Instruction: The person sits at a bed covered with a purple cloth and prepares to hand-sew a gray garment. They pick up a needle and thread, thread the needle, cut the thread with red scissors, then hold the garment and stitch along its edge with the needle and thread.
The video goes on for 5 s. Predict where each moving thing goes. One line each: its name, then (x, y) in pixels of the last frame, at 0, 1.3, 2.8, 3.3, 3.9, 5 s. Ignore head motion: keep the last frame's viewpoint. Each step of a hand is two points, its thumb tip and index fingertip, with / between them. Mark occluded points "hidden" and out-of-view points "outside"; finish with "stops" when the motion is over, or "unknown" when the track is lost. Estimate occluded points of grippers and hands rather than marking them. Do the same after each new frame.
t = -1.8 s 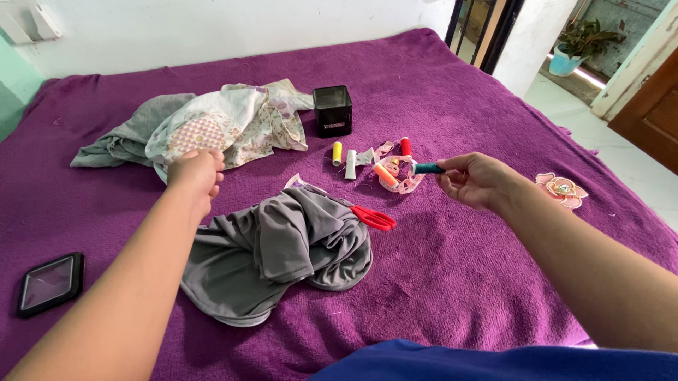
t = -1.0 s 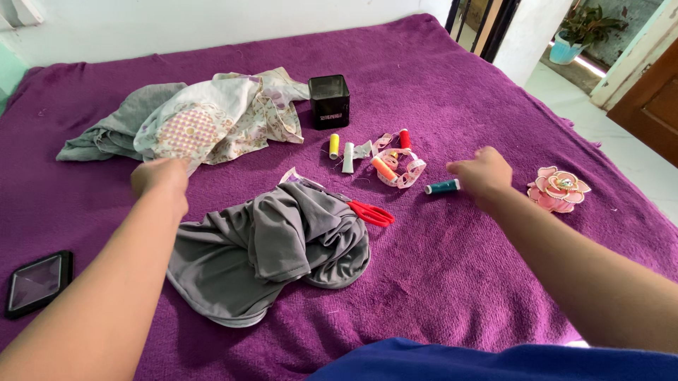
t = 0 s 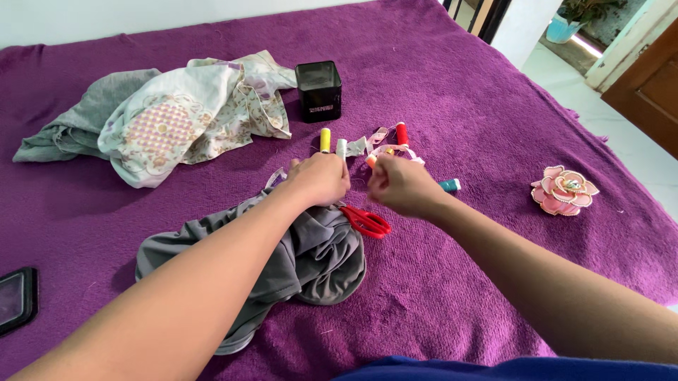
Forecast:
red-handled scissors: (358, 217) (365, 225) (483, 194) (512, 240) (492, 215) hidden
length of thread: (358, 190) hidden hidden (415, 187) (429, 170) (383, 170)
left hand: (345, 186)/(344, 186) (366, 186)/(369, 181) (396, 209)/(397, 210) (398, 173)/(396, 185) (411, 174)/(403, 183) (376, 153)/(369, 162)
right hand: (373, 188)/(381, 187) (375, 239)/(386, 213) (493, 180)/(478, 199) (511, 209)/(521, 245) (488, 194)/(480, 210) (439, 201)/(441, 186)

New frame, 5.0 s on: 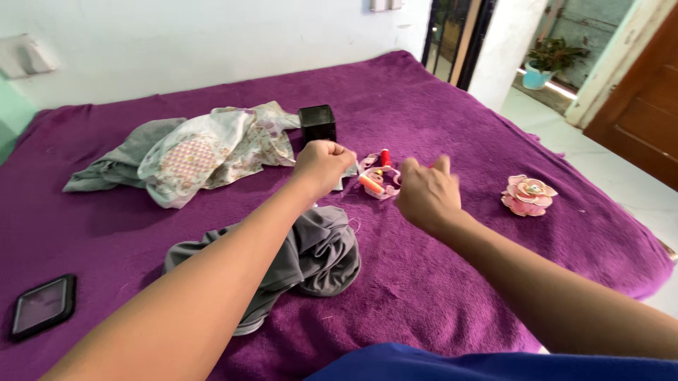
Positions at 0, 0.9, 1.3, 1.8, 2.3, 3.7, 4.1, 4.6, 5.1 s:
sewing needle: hidden hidden hidden (300, 126) (297, 129) (281, 143) (285, 129) (258, 111) (266, 101)
length of thread: (361, 169) (297, 143) (293, 135) (288, 124) hidden (282, 147) (285, 133) (276, 108) (271, 102)
left hand: (354, 155)/(350, 164) (299, 170)/(296, 178) (299, 111)/(285, 114) (279, 115)/(281, 123) (268, 128)/(269, 137) (283, 143)/(282, 142) (282, 132)/(283, 132) (276, 121)/(270, 120) (283, 111)/(278, 110)
right hand: (408, 190)/(409, 179) (304, 109)/(324, 107) (300, 151)/(309, 143) (300, 147)/(312, 138) (299, 126)/(308, 116) (294, 151)/(284, 154) (290, 128)/(296, 142) (277, 100)/(283, 109) (277, 96)/(281, 104)

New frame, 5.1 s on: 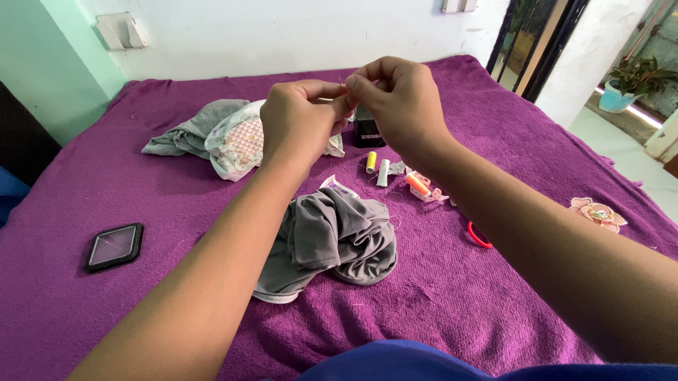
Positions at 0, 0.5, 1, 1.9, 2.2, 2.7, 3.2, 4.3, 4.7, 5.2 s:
sewing needle: (341, 84) hidden hidden hidden hidden hidden hidden hidden hidden (355, 100)
length of thread: (345, 86) hidden hidden hidden hidden hidden hidden hidden hidden (354, 108)

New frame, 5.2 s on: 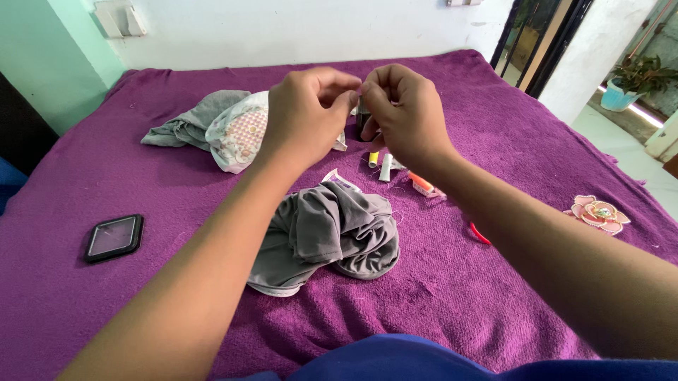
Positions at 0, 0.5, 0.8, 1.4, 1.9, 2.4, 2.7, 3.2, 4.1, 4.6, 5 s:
sewing needle: (360, 93) (347, 100) (358, 112) (378, 132) (417, 138) hidden hidden hidden hidden hidden hidden
length of thread: (359, 102) (347, 121) (342, 115) (330, 115) (335, 140) (338, 134) (345, 137) (358, 154) (343, 140) (336, 132) (347, 130)
left hand: (353, 90)/(357, 82) (341, 96)/(343, 91) (339, 111)/(334, 109) (269, 99)/(272, 103) (247, 141)/(251, 143) (271, 150)/(263, 148) (298, 156)/(295, 152) (333, 184)/(334, 180) (278, 170)/(280, 170) (273, 165)/(276, 174) (329, 128)/(357, 125)
right hand: (365, 82)/(363, 93) (351, 95)/(346, 108) (345, 105)/(341, 120) (378, 105)/(377, 123) (410, 117)/(406, 131) (411, 118)/(403, 117) (393, 118)/(395, 122) (380, 126)/(380, 130) (404, 106)/(394, 110) (399, 98)/(390, 102) (387, 94)/(375, 100)

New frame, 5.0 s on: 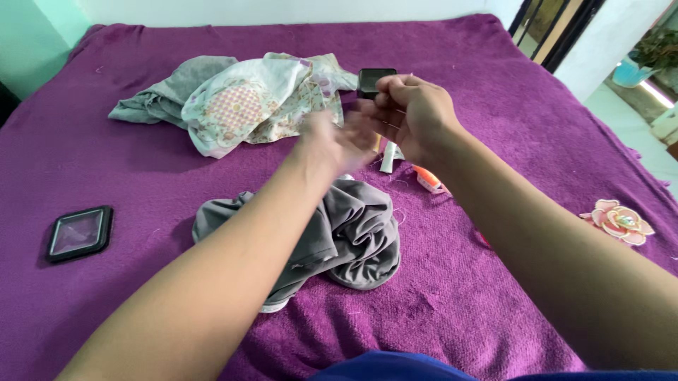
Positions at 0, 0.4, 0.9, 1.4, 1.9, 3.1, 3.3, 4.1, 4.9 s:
sewing needle: hidden hidden hidden hidden hidden hidden (360, 106) (372, 122) (383, 136)
length of thread: (348, 120) (362, 119) (330, 133) (343, 115) hidden hidden hidden (335, 120) (331, 123)
left hand: (327, 115)/(359, 114) (268, 116)/(293, 110) (254, 78)/(340, 83) (316, 128)/(291, 138) (358, 117)/(374, 126) (347, 131)/(344, 107) (350, 139)/(345, 111) (299, 102)/(305, 105) (272, 98)/(280, 99)
right hand: (399, 81)/(384, 88) (446, 110)/(429, 110) (343, 123)/(337, 128) (398, 79)/(375, 85) (406, 73)/(384, 68) (342, 121)/(344, 128) (347, 121)/(345, 129) (361, 132)/(361, 142) (379, 141)/(377, 152)

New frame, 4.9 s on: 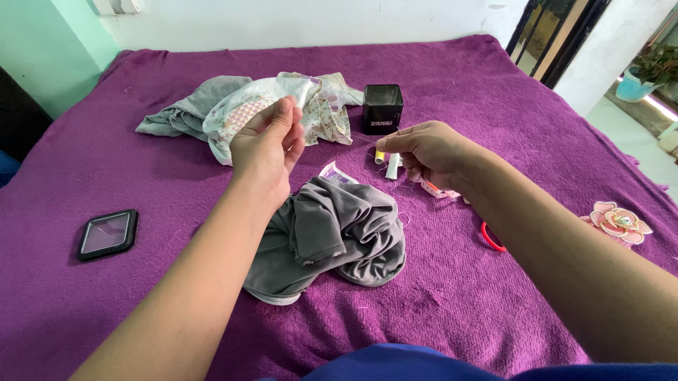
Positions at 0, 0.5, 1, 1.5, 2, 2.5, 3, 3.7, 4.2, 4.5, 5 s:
length of thread: (339, 126) (349, 127) (348, 130) (344, 126) (344, 123) (344, 128) (357, 124) (360, 127) (359, 107) (331, 95) (343, 111)
left hand: (287, 103)/(294, 105) (303, 109)/(312, 107) (341, 129)/(339, 128) (335, 121)/(339, 126) (335, 119)/(339, 124) (340, 122)/(336, 127) (259, 129)/(257, 127) (244, 117)/(242, 118) (287, 109)/(277, 90) (318, 104)/(305, 85) (342, 114)/(339, 104)
right hand: (382, 142)/(380, 152) (383, 137)/(382, 151) (362, 121)/(360, 132) (351, 121)/(350, 130) (346, 119)/(348, 132) (352, 125)/(356, 137) (426, 103)/(423, 102) (439, 125)/(429, 120) (426, 95)/(423, 107) (354, 101)/(348, 100) (349, 108)/(346, 118)

